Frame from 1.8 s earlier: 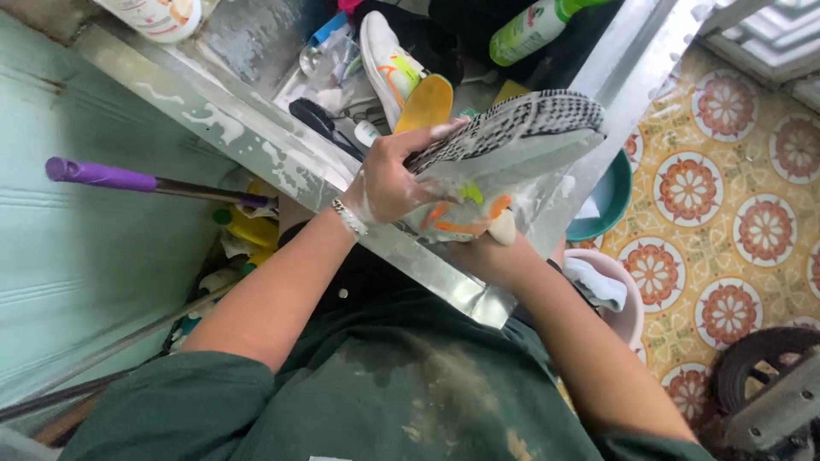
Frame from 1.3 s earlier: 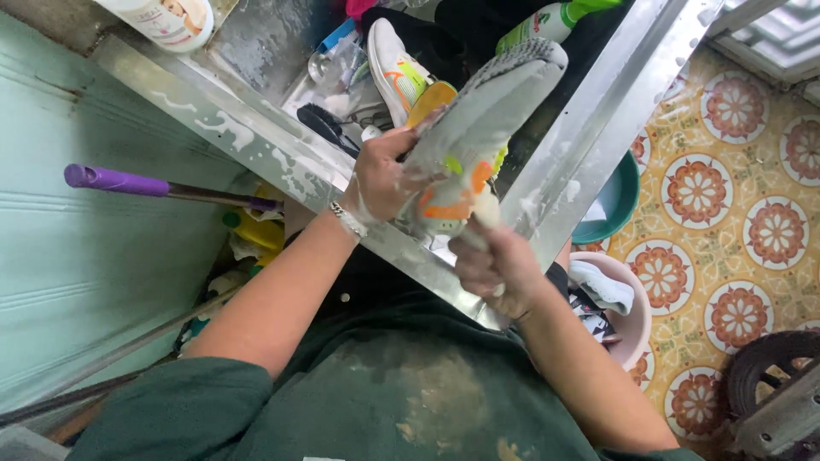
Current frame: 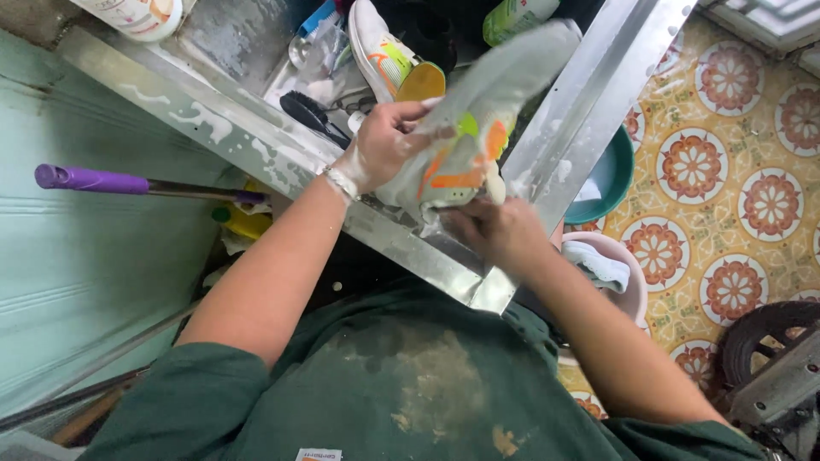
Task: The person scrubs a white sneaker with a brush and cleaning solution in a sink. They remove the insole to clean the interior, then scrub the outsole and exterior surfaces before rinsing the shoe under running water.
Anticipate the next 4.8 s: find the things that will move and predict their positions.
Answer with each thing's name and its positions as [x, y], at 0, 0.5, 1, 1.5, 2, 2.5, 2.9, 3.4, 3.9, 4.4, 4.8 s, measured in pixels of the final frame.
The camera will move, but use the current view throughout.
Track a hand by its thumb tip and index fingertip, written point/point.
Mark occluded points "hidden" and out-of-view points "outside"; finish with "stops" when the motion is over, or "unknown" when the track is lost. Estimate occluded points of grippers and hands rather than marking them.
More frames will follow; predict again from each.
white sneaker with orange and lime accents: [477, 125] [482, 138] [408, 255] [434, 244] [441, 259] [439, 270] [445, 291] [447, 294] [454, 298] [447, 302] [448, 299]
grey and white scrub brush: hidden hidden hidden hidden hidden hidden [540, 193] [536, 169] [480, 178] [476, 171] [512, 138]
left hand: [468, 129]/[458, 101] [457, 157]/[446, 100] [426, 239]/[415, 199] [421, 165]/[430, 122] [435, 176]/[475, 158] [469, 164]/[481, 170] [463, 166]/[477, 178] [474, 163]/[484, 196] [483, 163]/[476, 187] [478, 178]/[461, 197] [478, 181]/[464, 198]
right hand: [456, 213]/[472, 218] [454, 223]/[469, 230] [486, 191]/[480, 173] [503, 184]/[520, 148] unknown

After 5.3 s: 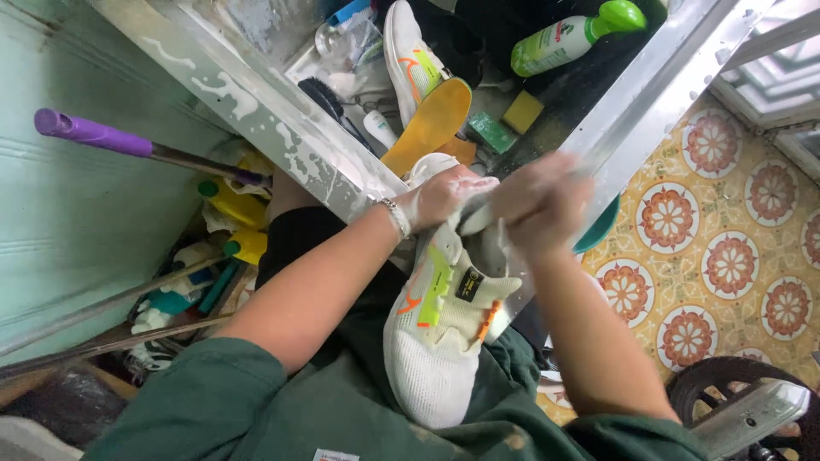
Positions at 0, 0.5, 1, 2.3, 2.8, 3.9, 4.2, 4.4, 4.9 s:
grey and white scrub brush: [512, 199] [502, 196] [542, 165] [529, 168] [590, 205] [582, 209] [543, 195] [520, 205] [520, 218]
left hand: [497, 198]/[482, 208] [489, 200]/[484, 211] [487, 202]/[492, 206] [485, 212]/[502, 200] [489, 186]/[510, 218] [496, 223]/[505, 217] [484, 204]/[483, 219] [490, 210]/[486, 213] [492, 213]/[485, 212]
right hand: [543, 170]/[544, 201] [572, 136]/[536, 203] [599, 120]/[598, 152] [582, 123]/[582, 157] [662, 191]/[637, 197] [660, 196]/[637, 203] [598, 163]/[588, 188] [584, 159]/[579, 188] [581, 171]/[579, 204]

